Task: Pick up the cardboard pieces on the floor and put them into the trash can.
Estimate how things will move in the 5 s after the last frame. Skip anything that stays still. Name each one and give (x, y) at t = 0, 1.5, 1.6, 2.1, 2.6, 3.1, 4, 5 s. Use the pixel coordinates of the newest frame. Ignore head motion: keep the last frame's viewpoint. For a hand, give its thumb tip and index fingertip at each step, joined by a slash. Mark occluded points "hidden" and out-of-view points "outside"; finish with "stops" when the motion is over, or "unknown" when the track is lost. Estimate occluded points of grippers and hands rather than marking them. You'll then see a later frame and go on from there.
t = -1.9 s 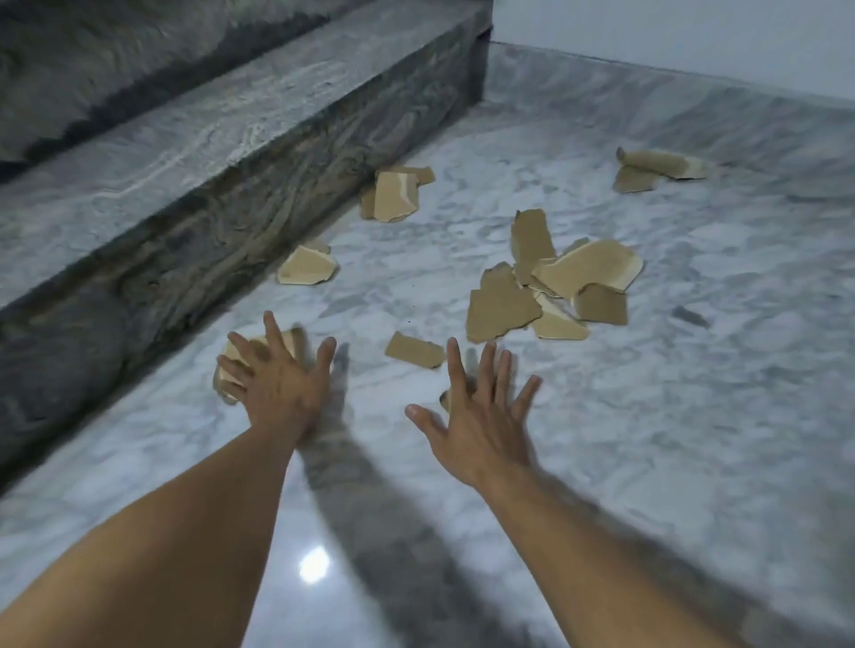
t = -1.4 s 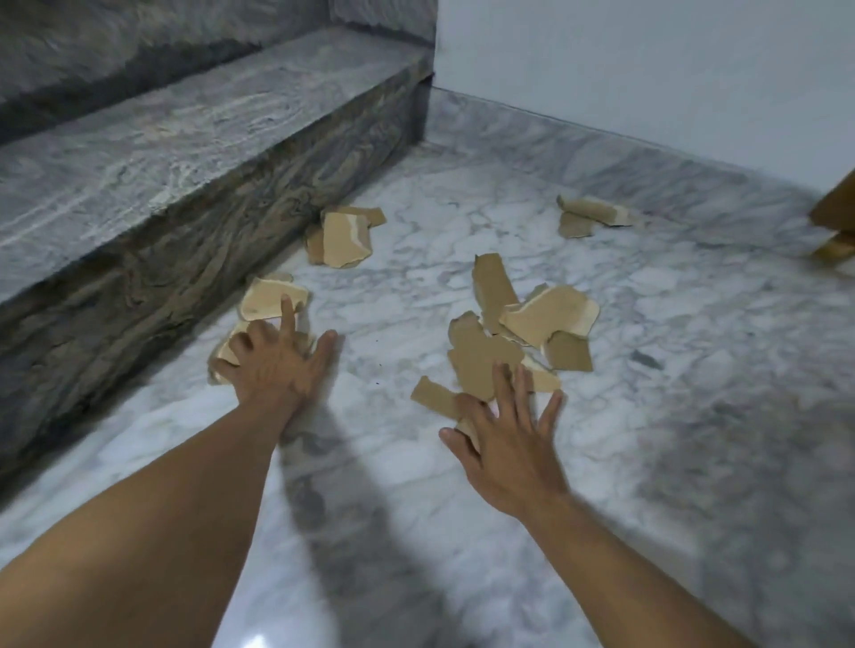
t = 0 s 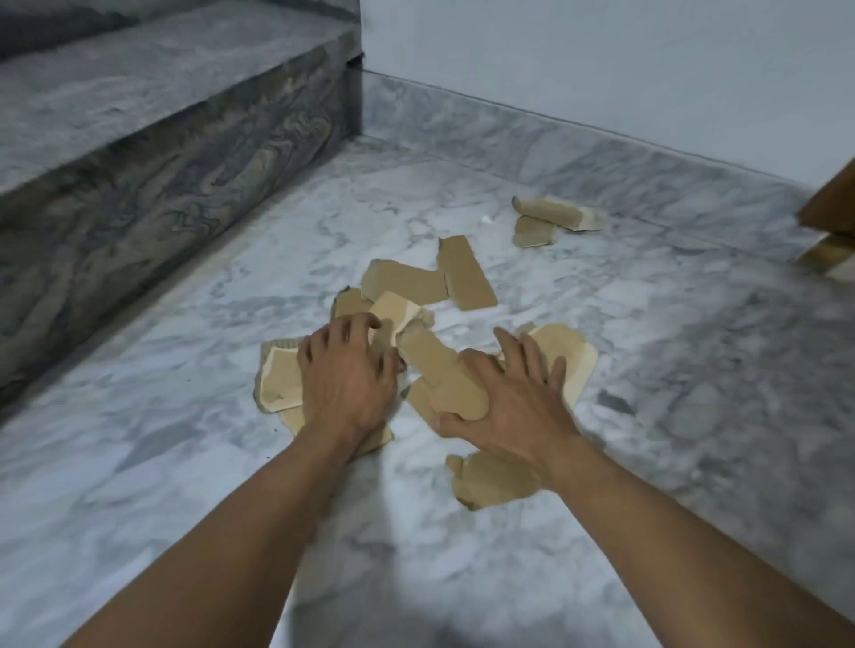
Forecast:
stack of large cardboard pieces: (501, 374) (525, 441) (563, 455) (756, 443) outside outside stops
cardboard scraps with pale stripe: (390, 318) (454, 355) (459, 363) (538, 403) outside outside stops
broad pale-edged cardboard pieces: (287, 382) (311, 375) (311, 375) (311, 375) (311, 375) (326, 370) (354, 359) (448, 281)
long brown cardboard strip: (466, 271) (466, 271) (466, 271) (466, 271) (466, 271) (466, 271) (466, 271) (500, 278)
angular brown cardboard piece: (403, 281) (489, 338) (489, 338) (489, 338) (489, 338) (489, 338) (489, 338) (557, 257)
jagged dark cardboard piece: (492, 478) (492, 478) (492, 478) (492, 478) (492, 478) (492, 478) (492, 478) (619, 338)
small rectangular cardboard piece: (427, 405) (467, 511) (467, 511) (467, 511) (467, 511) (467, 511) (467, 511) (547, 327)
pale triangular cardboard piece: (472, 449) (472, 449) (472, 449) (472, 449) hidden hidden (610, 471) hidden
left hand: (389, 344)/(374, 326) (478, 388)/(421, 333) (487, 414)/(427, 349) (545, 440)/(519, 432) outside outside (432, 406)/(387, 330) (511, 272)/(492, 246)
right hand: (435, 418)/(463, 352) (531, 449)/(560, 419) (574, 471)/(598, 437) outside unknown

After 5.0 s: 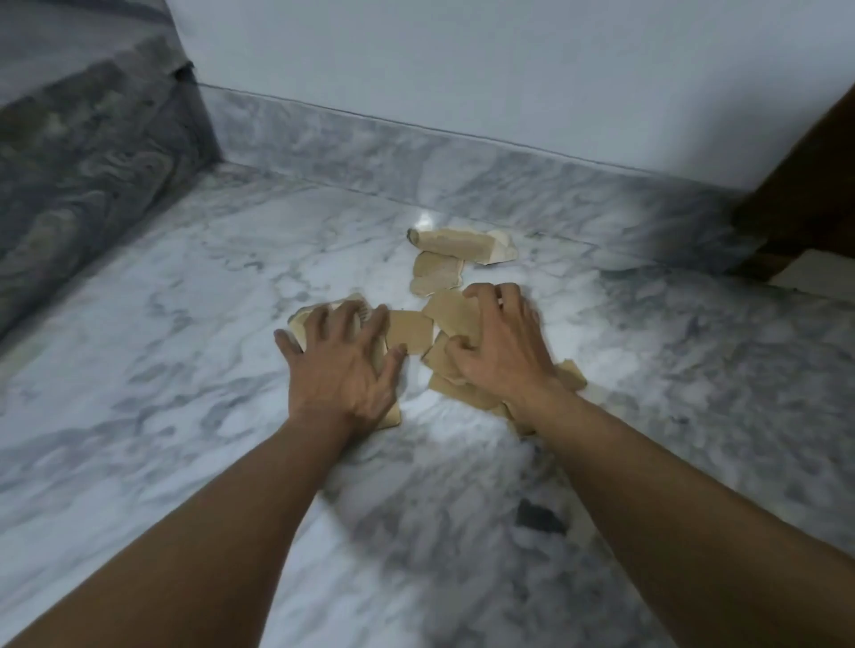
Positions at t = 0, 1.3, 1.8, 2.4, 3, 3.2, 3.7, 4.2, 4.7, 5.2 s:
broad pale-edged cardboard pieces: (334, 350) (370, 510) outside outside hidden hidden hidden hidden hidden hidden
long brown cardboard strip: (405, 331) (440, 542) outside outside hidden hidden hidden hidden hidden hidden
curled cardboard scraps: (457, 249) (525, 557) outside outside hidden hidden hidden hidden hidden hidden
angular brown cardboard piece: (456, 315) outside outside outside hidden hidden hidden hidden hidden hidden
jagged dark cardboard piece: (548, 394) hidden outside outside outside outside outside outside outside outside
small rectangular cardboard piece: (462, 391) hidden outside outside outside outside outside outside outside outside
left hand: (400, 343)/(379, 304) (480, 566)/(401, 500) outside outside unknown
right hand: (453, 338)/(466, 300) outside/(558, 555) outside outside unknown

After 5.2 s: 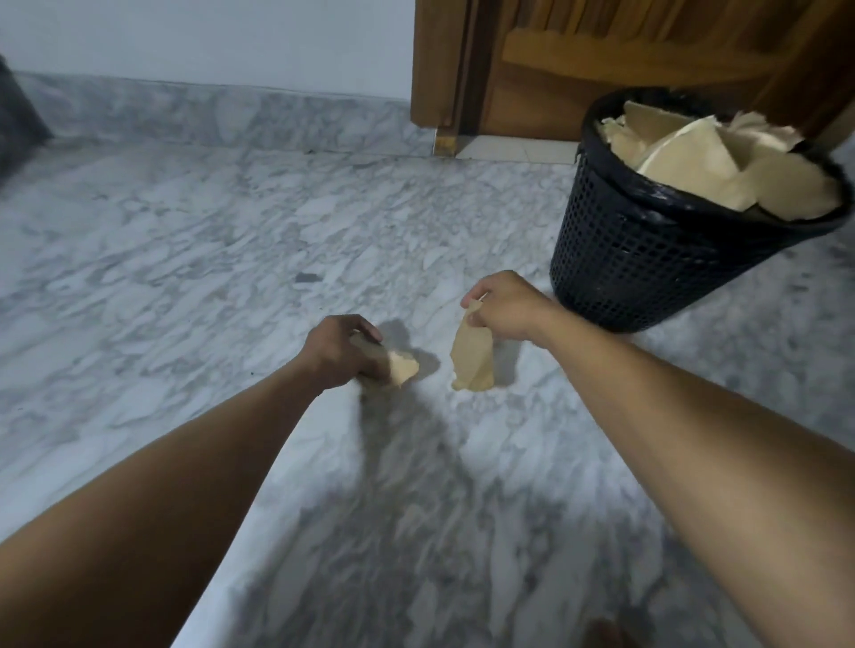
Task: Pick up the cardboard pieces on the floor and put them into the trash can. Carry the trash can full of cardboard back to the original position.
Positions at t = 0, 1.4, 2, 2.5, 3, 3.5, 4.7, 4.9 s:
black mesh trash can: (681, 214) (684, 191) outside hidden hidden hidden hidden hidden
left hand: (388, 372)/(380, 347) (603, 132)/(621, 111) unknown
right hand: (468, 317)/(461, 307) (788, 182)/(812, 153) unknown

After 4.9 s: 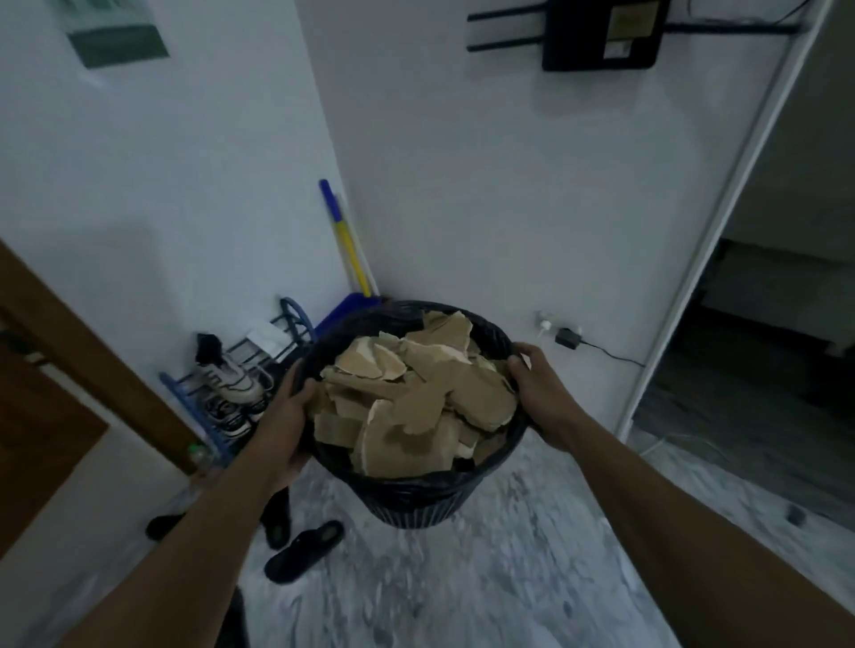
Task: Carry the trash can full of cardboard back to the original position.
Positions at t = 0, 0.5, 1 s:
black mesh trash can: (412, 412) (462, 381) (520, 419)
left hand: (314, 378)/(312, 355) (415, 352)/(420, 336) (485, 393)/(491, 382)
right hand: (513, 351)/(508, 344) (535, 376)/(538, 368) (576, 426)/(580, 420)

